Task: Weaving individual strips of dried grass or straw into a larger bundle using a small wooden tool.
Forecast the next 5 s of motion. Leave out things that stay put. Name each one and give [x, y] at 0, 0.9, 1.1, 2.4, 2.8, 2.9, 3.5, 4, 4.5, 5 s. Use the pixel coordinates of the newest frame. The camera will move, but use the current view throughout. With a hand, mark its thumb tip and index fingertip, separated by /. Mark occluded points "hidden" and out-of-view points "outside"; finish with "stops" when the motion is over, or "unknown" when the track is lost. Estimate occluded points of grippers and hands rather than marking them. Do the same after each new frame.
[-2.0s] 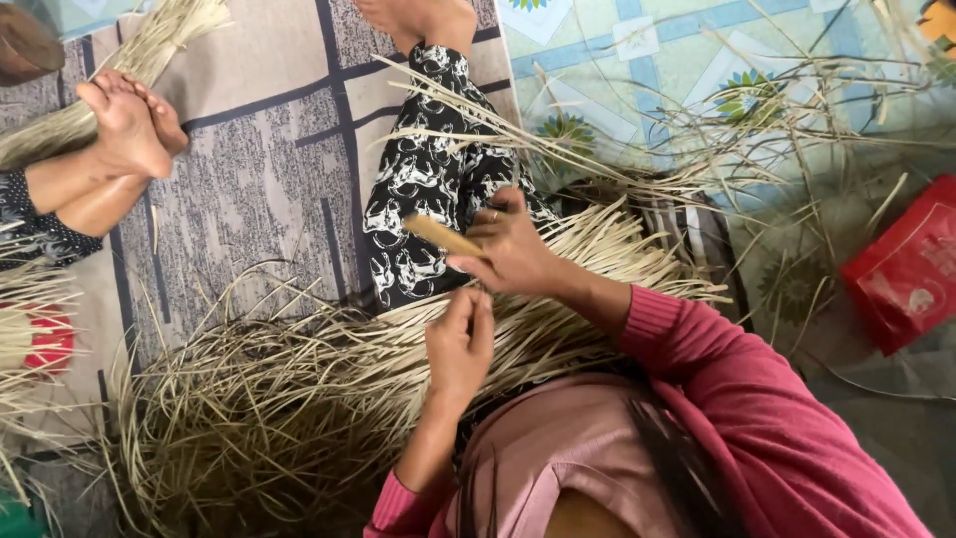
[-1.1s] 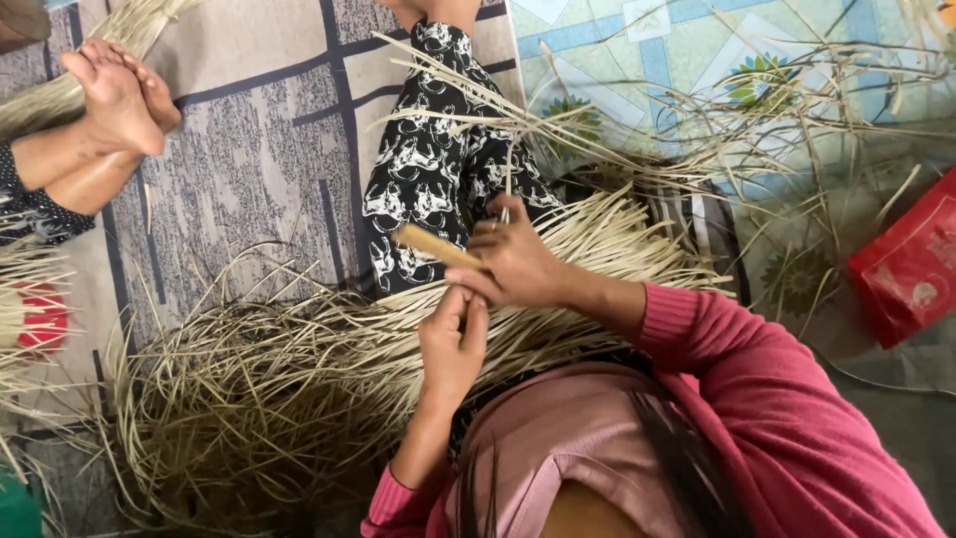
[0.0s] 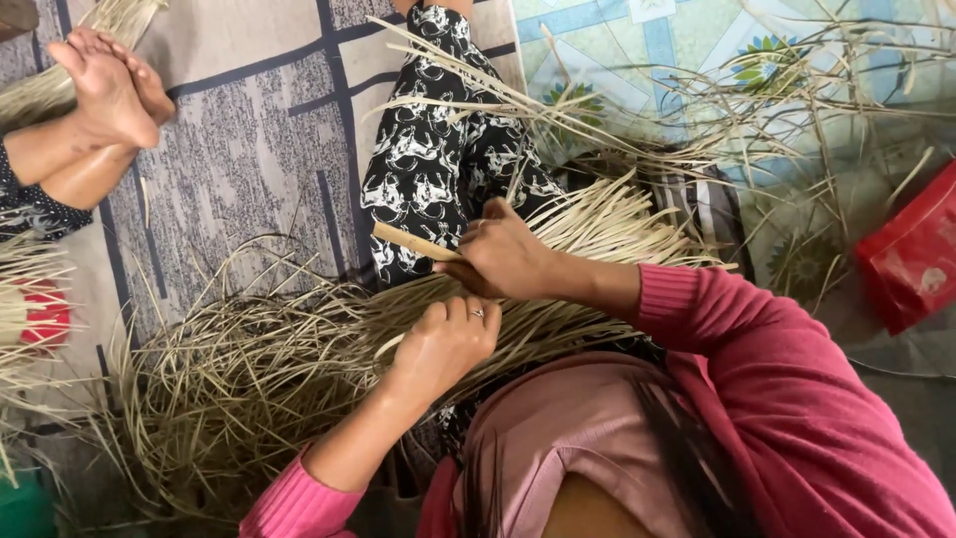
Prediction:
small flat wooden tool: [418, 245] [431, 244] [435, 224] [498, 120] [426, 243] [432, 244] [449, 277] [482, 135] [469, 131] [439, 227]
thin dried straw strips: [475, 299] [482, 299] [480, 297] [478, 290] [441, 287] [437, 306] [470, 308] [482, 308] [461, 286] [483, 301]
left hand: [466, 302]/[467, 310] [472, 306]/[474, 310] [469, 315]/[466, 311] [443, 344]/[432, 340] [458, 299]/[434, 276] [464, 296]/[461, 275] [480, 319]/[487, 307] [474, 339]/[477, 348] [455, 307]/[464, 311] [480, 314]/[486, 328]
right hand: [440, 269]/[474, 266] [443, 278]/[480, 273] [437, 244]/[461, 234] [498, 141]/[511, 135] [439, 255]/[424, 226] [448, 276]/[476, 275] [465, 301]/[490, 287] [473, 151]/[478, 119] [491, 172]/[492, 144] [447, 246]/[438, 226]

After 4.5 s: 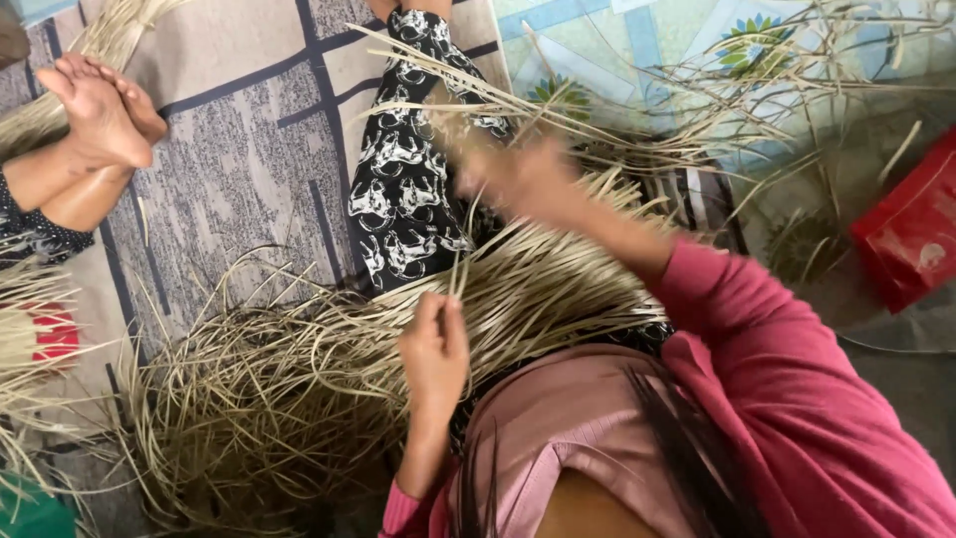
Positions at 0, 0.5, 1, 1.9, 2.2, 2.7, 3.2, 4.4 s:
small flat wooden tool: [456, 131] [428, 230] [486, 123] [530, 75] [458, 330] [463, 316] [505, 83] [516, 85]
thin dried straw strips: [456, 287] [477, 301] [471, 291] [466, 295] [464, 321] [487, 337] [467, 293] [436, 323]
left hand: [451, 308]/[460, 312] [475, 314]/[482, 327] [466, 304]/[471, 331] [448, 327]/[454, 336] [433, 287]/[446, 292] [460, 311]/[473, 317] [444, 330]/[454, 334] [402, 363]/[413, 355]
right hand: [480, 171]/[479, 143] [436, 248]/[428, 228] [497, 147]/[479, 103] [519, 98]/[531, 72] [462, 325]/[443, 293] [457, 319]/[469, 284] [513, 91]/[503, 65] [516, 114]/[531, 128]

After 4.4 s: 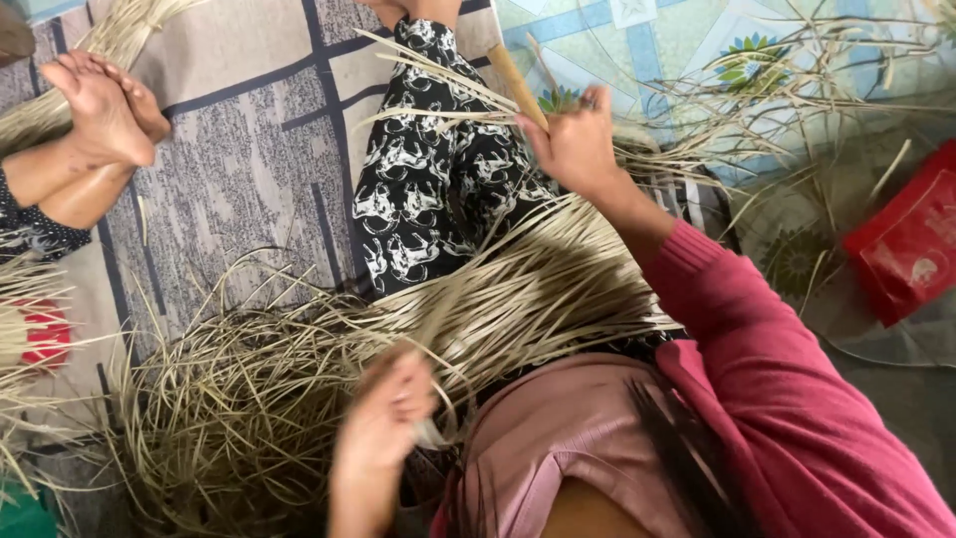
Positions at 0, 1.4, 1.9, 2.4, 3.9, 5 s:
small flat wooden tool: [518, 88] [434, 269] [462, 192] hidden [517, 68] [549, 46]
thin dried straw strips: [436, 321] [468, 307] [502, 294] [471, 282] [493, 314] [473, 317]
left hand: [401, 361]/[412, 353] [482, 314]/[488, 321] [500, 328]/[515, 328] [457, 307]/[472, 316] [488, 342]/[500, 350] [465, 345]/[476, 348]
right hand: [518, 116]/[532, 130] [452, 284]/[484, 285] [463, 217]/[438, 175] outside [515, 96]/[511, 77] [550, 72]/[569, 104]

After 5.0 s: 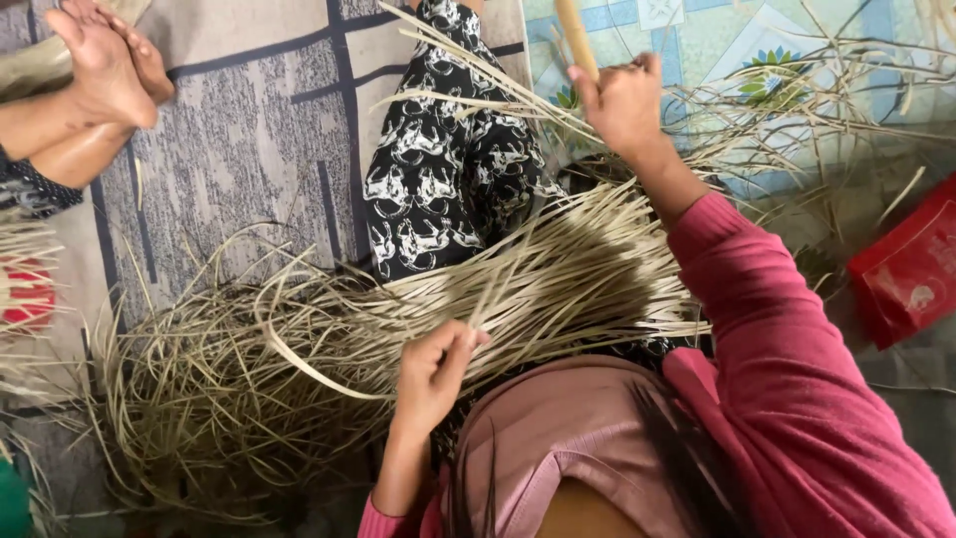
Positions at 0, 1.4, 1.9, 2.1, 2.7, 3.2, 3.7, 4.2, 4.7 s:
small flat wooden tool: [577, 40] [562, 122] [456, 265] [462, 251] [583, 76] [446, 224] [468, 190] [474, 170] [465, 196]
thin dried straw strips: [481, 309] [486, 256] [488, 296] [490, 286] [496, 275] [485, 265] [499, 268] [492, 262] [493, 273]
left hand: [470, 338]/[481, 341] [476, 271]/[472, 279] [489, 314]/[488, 324] [488, 304]/[488, 315] [464, 297]/[460, 280] [476, 273]/[476, 270] [487, 287]/[473, 276] [474, 276]/[468, 267] [479, 294]/[469, 287]
right hand: [575, 67]/[590, 102] [550, 183]/[546, 168] [482, 276]/[520, 290] [478, 278]/[516, 291] [583, 94]/[536, 53] [469, 235]/[504, 261] [488, 205]/[496, 204] [502, 199]/[512, 216] [476, 204]/[457, 182]

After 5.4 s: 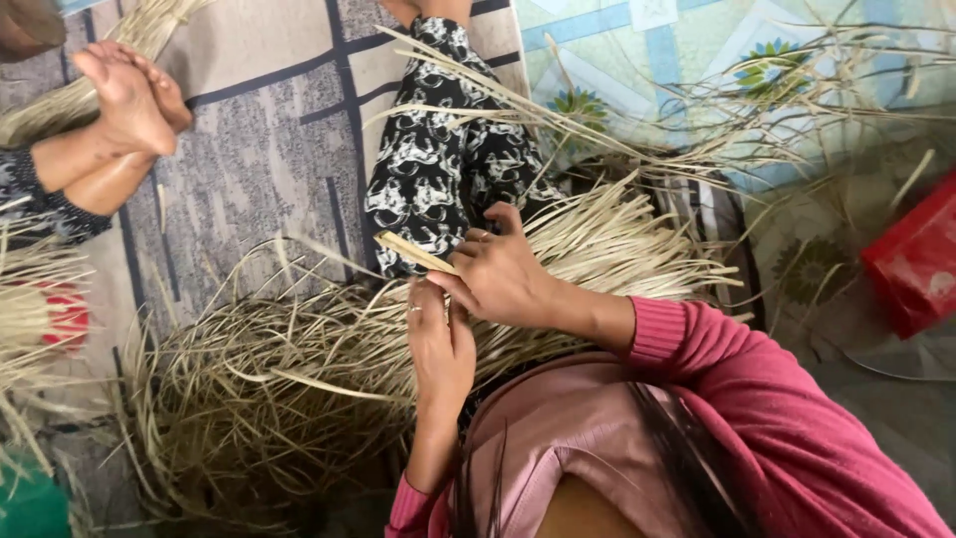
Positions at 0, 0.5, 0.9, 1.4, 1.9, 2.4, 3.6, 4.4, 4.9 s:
small flat wooden tool: [418, 254] [430, 267] [441, 206] [561, 41] [486, 156] [417, 270] [418, 259] [603, 14] outside
thin dried straw strips: [445, 296] [458, 299] [477, 295] [452, 303] [449, 272] [446, 302] [444, 301] [437, 302] [376, 292]
left hand: [456, 302]/[441, 276] [462, 310]/[479, 306] [476, 326]/[480, 337] [419, 367]/[420, 373] [442, 299]/[452, 308] [446, 302]/[460, 307] [446, 298]/[456, 304] [404, 343]/[409, 348] [371, 319]/[375, 313]
right hand: [435, 278]/[460, 274] [445, 289]/[466, 274] [447, 223]/[476, 226] [558, 52]/[563, 19] [509, 177]/[477, 166] [433, 293]/[448, 279] [429, 280]/[438, 276] [598, 34]/[616, 63] [636, 32]/[628, 44]

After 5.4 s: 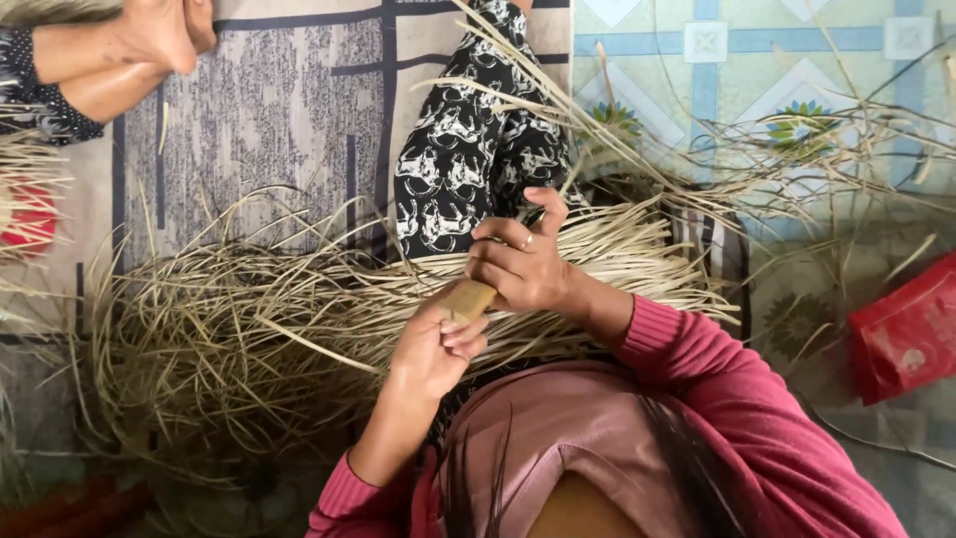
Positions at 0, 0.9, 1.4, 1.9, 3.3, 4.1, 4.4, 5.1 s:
small flat wooden tool: [468, 300] [451, 304] [443, 183] [769, 25] outside [460, 215] outside [485, 246]
thin dried straw strips: [471, 311] [444, 305] [449, 281] [377, 344] [446, 292] [455, 274] [402, 295] [487, 275]
left hand: [460, 280]/[462, 300] [433, 278]/[439, 293] [435, 303]/[447, 311] [358, 377]/[367, 376] [413, 335]/[417, 330] [455, 287]/[464, 298] [342, 358]/[331, 352] [495, 283]/[497, 279]
right hand: [465, 280]/[472, 262] [453, 303]/[457, 277] [440, 184]/[420, 152] [745, 53]/[732, 77] [718, 3]/[717, 42] [466, 204]/[479, 208] [694, 20]/[748, 12] [478, 267]/[501, 266]

